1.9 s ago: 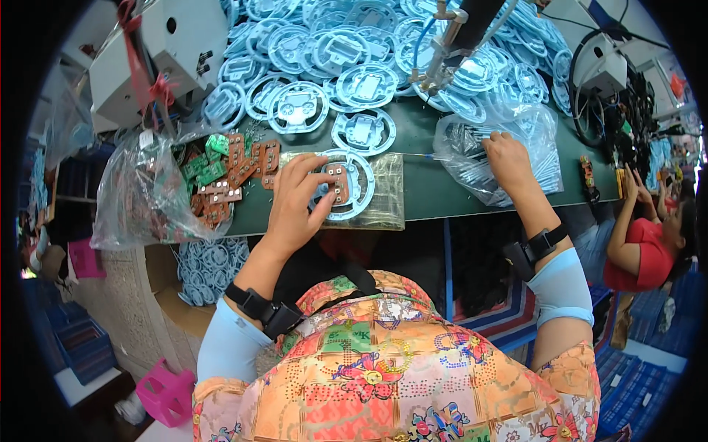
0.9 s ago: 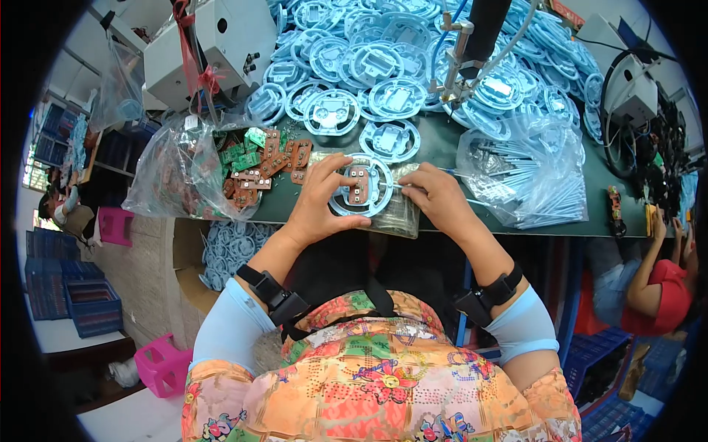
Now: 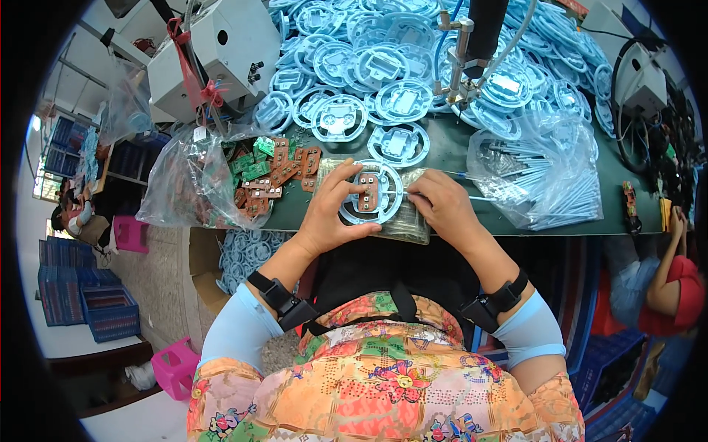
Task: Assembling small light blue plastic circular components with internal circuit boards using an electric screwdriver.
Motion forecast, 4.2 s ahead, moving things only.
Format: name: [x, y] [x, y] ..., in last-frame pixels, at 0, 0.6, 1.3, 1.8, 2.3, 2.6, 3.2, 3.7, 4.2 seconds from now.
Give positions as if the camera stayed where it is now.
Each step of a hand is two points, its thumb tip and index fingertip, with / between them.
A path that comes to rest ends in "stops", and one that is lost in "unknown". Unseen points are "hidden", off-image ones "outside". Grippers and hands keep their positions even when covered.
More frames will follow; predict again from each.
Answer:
light blue wheel-shaped base shell: [372, 192] [369, 182] [362, 183] [352, 185] stops
brown circuit board: [368, 192] [364, 182] [356, 183] stops
black electric screwdriver: [483, 31] [483, 31] [495, 6] [420, 22] [429, 27] outside [369, 14] [377, 18] [376, 46]
right hand: [412, 198]/[414, 192] [431, 194]/[430, 181] outside [386, 8]/[372, 3] [373, 27]/[379, 36] outside [340, 2]/[345, 6] [329, 13]/outside [352, 50]/[322, 39]

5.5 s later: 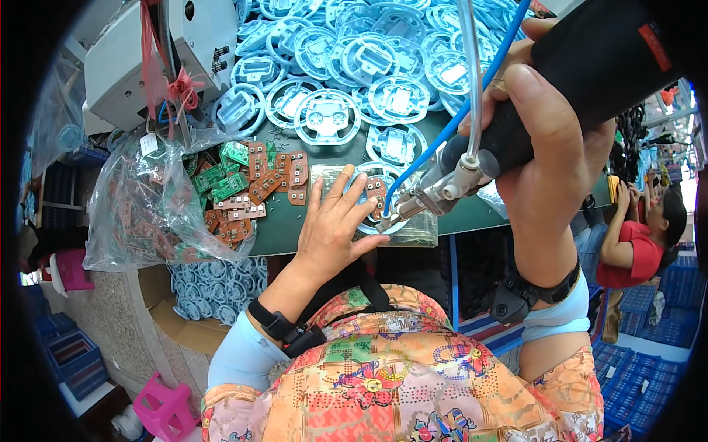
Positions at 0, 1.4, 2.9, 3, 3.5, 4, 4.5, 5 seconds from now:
light blue wheel-shaped cover: hidden [339, 117] [385, 200] stops
black electric screwdriver: [553, 99] [575, 33] stops
right hand: [527, 75]/[519, 16] [388, 195]/[421, 110] [394, 243]/[369, 185] stops

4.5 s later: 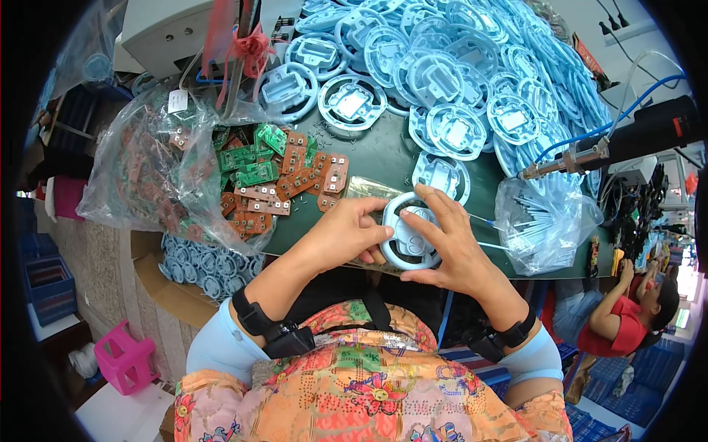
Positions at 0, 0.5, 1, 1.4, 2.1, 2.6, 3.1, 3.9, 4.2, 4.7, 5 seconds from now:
light blue wheel-shaped base shell: hidden hidden hidden hidden hidden [420, 250] [417, 251] [406, 241] stops
thin light blue antenna rod: [483, 244] [483, 244] [483, 244] [483, 244] [494, 208] [474, 265] [471, 268] [468, 266] [466, 266] [469, 268] [463, 258]
light blue wheel-shaped cover: [413, 232] [413, 231] [410, 232] [408, 232] [412, 214] hidden hidden hidden hidden hidden hidden
black electric screwdriver: [647, 133] [647, 133] [647, 133] [647, 133] [647, 133] [644, 125] [671, 149] [622, 138] [615, 130] [634, 180] [635, 145]
left hand: [393, 231]/[394, 211] [393, 230]/[395, 209] [391, 230]/[394, 214] [389, 232]/[386, 217] [380, 228]/[380, 208] [364, 240]/[381, 231] [406, 231]/[412, 213] [382, 266]/[385, 213] [383, 269]/[386, 212] [383, 229]/[388, 211] [374, 234]/[377, 209]
right hand: [410, 277]/[405, 217] [410, 276]/[406, 215] [408, 276]/[402, 217] [401, 273]/[398, 218] [477, 253]/[502, 240] [597, 143]/[608, 114] [664, 130]/[636, 98] [597, 115]/[598, 73] [593, 101]/[590, 62] [674, 151]/[645, 99] [654, 119]/[620, 109]

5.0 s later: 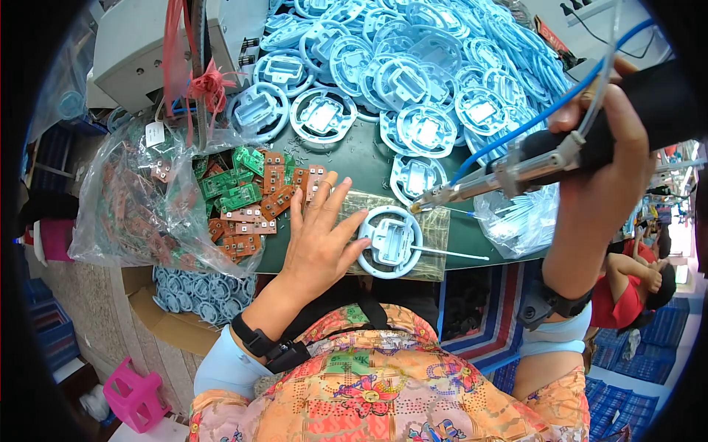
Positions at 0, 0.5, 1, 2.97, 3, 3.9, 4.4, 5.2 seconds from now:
light blue wheel-shaped base shell: [389, 242] [394, 243] [396, 245] [394, 244] [393, 243] [397, 244] [394, 239] [379, 223]
thin light blue antenna rod: [450, 253] [453, 255] [453, 262] [456, 263] [454, 262] [457, 264] [454, 261] [458, 237]
black electric screwdriver: [603, 127] [582, 117] [597, 129] [580, 142] [576, 135] [532, 137] [620, 191] [637, 254]
left hand: [361, 241]/[361, 217] [375, 244]/[372, 217] [389, 217]/[388, 207] [377, 270]/[376, 216] [376, 270]/[375, 215] [381, 271]/[375, 215] [388, 278]/[391, 225] [378, 257]/[376, 202]
right hand: [621, 101]/[586, 95] [573, 92]/[559, 52] [614, 108]/[568, 100] [549, 108]/[550, 79] [540, 108]/[544, 81] [489, 100]/[499, 67] [618, 169]/[609, 133] [624, 193]/[617, 162]

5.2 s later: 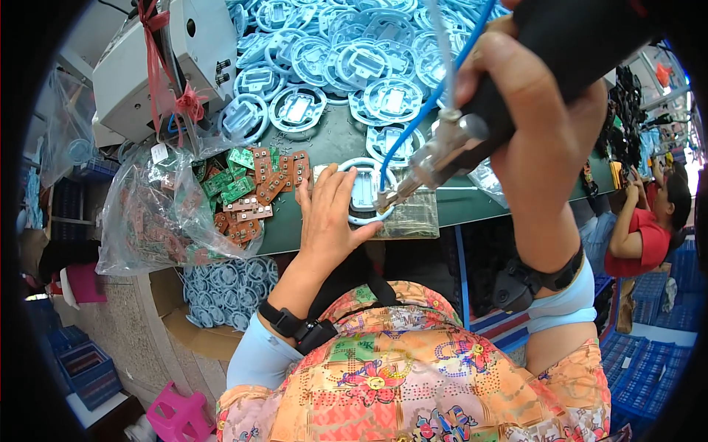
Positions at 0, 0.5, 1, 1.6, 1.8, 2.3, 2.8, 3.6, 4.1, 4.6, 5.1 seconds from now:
light blue wheel-shaped base shell: [364, 191] [364, 190] [366, 190] [366, 190] [367, 187] [365, 188] [362, 192] [364, 193] [355, 200] stops
thin light blue antenna rod: [441, 188] [439, 186] [438, 184] [437, 186] [440, 186] [437, 186] [433, 189] [433, 194] [433, 197] [418, 236] [417, 241]
black electric screwdriver: [531, 72] [505, 71] [536, 64] [507, 68] [512, 69] [506, 67] [493, 51] [448, 72] [568, 70] [519, 66] [528, 73]
left hand: [372, 225]/[355, 171] [372, 224]/[354, 169] [373, 224]/[354, 171] [379, 218]/[366, 192] [381, 215]/[377, 193] [371, 223]/[352, 169] [370, 223]/[349, 171] [377, 225]/[352, 174] [365, 236]/[344, 183] [383, 224]/[387, 207] [383, 227]/[392, 209]
right hand: [504, 39]/[494, 22] [456, 53]/[466, 30] outside [486, 3]/outside [490, 1]/outside [468, 24]/[485, 3] [430, 56]/[446, 18] [371, 78]/[396, 35] [544, 30]/[529, 31] [474, 46]/[485, 22] [510, 14]/outside

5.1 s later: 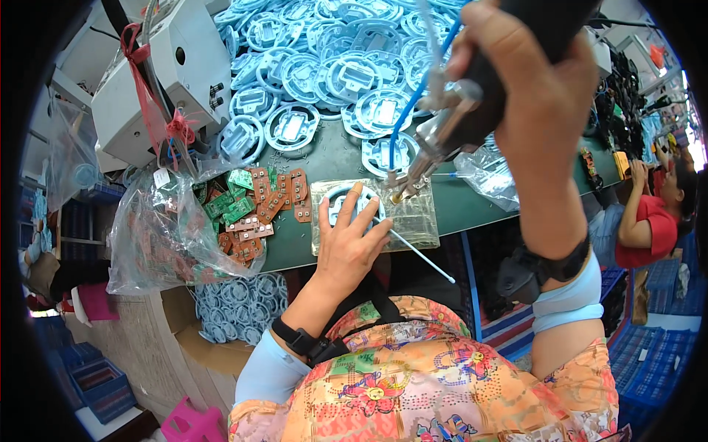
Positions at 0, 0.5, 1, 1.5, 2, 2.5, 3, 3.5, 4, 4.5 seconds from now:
light blue wheel-shaped base shell: [353, 212] [351, 211] [354, 217] [342, 210] [351, 215] [350, 213] [350, 212] [304, 193] [355, 226] [337, 194]
thin light blue antenna rod: [418, 252] [419, 255] [429, 219] [428, 205] [411, 262] [410, 263] [420, 191] [365, 265] [435, 294] [271, 115]
light blue wheel-shaped cover: hidden hidden hidden hidden hidden hidden hidden [309, 188] [363, 220] [343, 190]
black electric screwdriver: [503, 72] [483, 80] [499, 75] [501, 73] [483, 74] [469, 75] [526, 10] stops
left hand: [383, 240]/[391, 222] [382, 243]/[388, 225] [382, 245]/[387, 221] [398, 219]/[392, 193] [382, 243]/[387, 225] [380, 240]/[388, 230] [352, 235]/[336, 191] [311, 223]/[275, 179] [340, 250]/[347, 218] [346, 219]/[323, 190]
right hand: [474, 12]/outside [423, 58]/[442, 24] [460, 17]/outside [488, 32]/[477, 34] [447, 38]/[469, 6] [419, 75]/[433, 44] [501, 67]/[549, 27] [432, 208]/[437, 196] [359, 243]/[378, 234] [380, 211]/[388, 205]

